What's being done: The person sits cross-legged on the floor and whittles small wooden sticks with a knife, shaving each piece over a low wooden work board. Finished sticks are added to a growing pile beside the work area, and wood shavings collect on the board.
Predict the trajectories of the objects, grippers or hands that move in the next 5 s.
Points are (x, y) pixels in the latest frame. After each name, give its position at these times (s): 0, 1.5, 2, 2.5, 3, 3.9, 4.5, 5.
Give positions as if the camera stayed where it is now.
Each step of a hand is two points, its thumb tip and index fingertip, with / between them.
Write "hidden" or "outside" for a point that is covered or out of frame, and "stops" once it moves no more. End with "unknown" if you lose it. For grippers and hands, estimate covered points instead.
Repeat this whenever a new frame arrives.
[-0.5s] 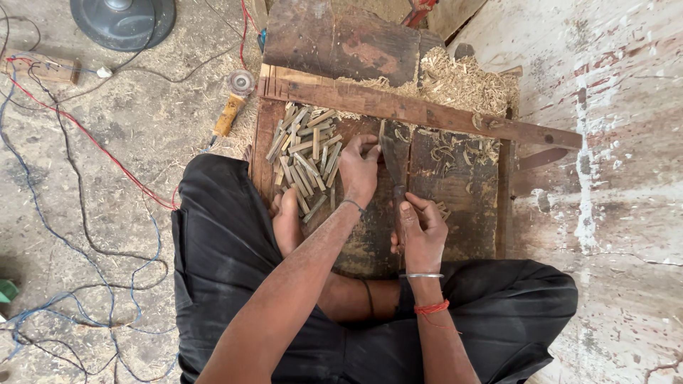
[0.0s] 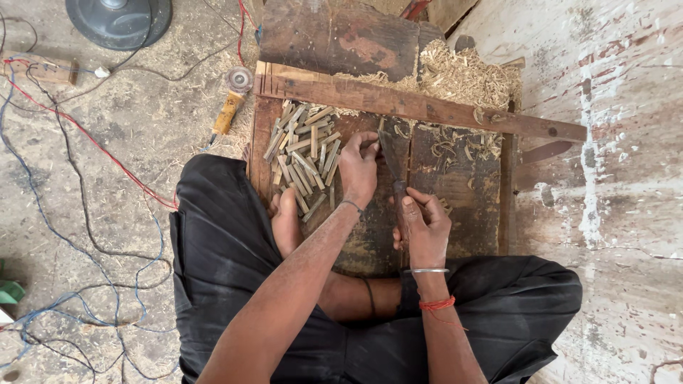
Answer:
knife with dark wooden handle: (397, 179) (403, 178) (400, 176) (407, 163) (453, 178) (477, 177) stops
small wooden stick: (380, 130) (384, 131) (383, 130) (383, 128) (383, 125) (424, 201) hidden hidden
left hand: (375, 144)/(376, 138) (379, 149)/(370, 142) (378, 147)/(369, 139) (380, 149)/(377, 143) (382, 142)/(385, 135) (419, 206)/(414, 198) (432, 246)/(436, 206) (384, 138)/(386, 131)
right hand: (408, 198)/(406, 191) (406, 201)/(405, 196) (405, 186)/(404, 183) (402, 173)/(400, 173) (468, 194)/(464, 185) (492, 189)/(486, 184) (494, 189)/(489, 185) (487, 188)/(483, 181)

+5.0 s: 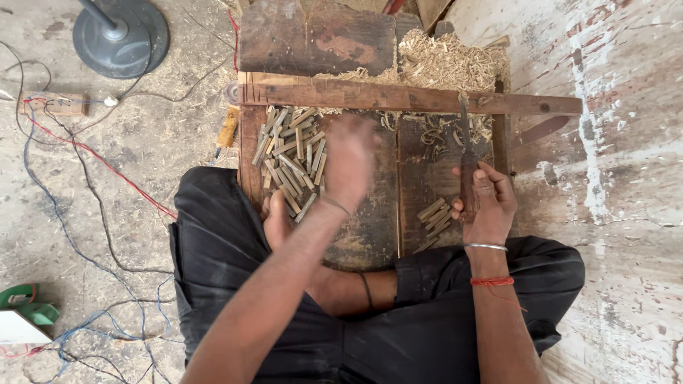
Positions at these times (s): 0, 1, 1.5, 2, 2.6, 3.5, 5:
knife with dark wooden handle: (467, 159) (457, 160) (457, 160) (457, 160) (456, 161) (454, 159) (427, 164)
small pale wooden stick: hidden (346, 125) (365, 131) (372, 132) (406, 138) (368, 131) (369, 125)
left hand: (374, 133)/(375, 125) (332, 107)/(341, 103) (359, 123)/(368, 109) (368, 152)/(367, 141) (399, 139)/(396, 139) (371, 138)/(365, 139) (366, 137)/(368, 137)
right hand: (481, 171)/(478, 164) (471, 172)/(470, 165) (470, 173)/(470, 166) (469, 173)/(467, 166) (468, 172)/(468, 165) (466, 173)/(465, 165) (439, 178)/(438, 168)

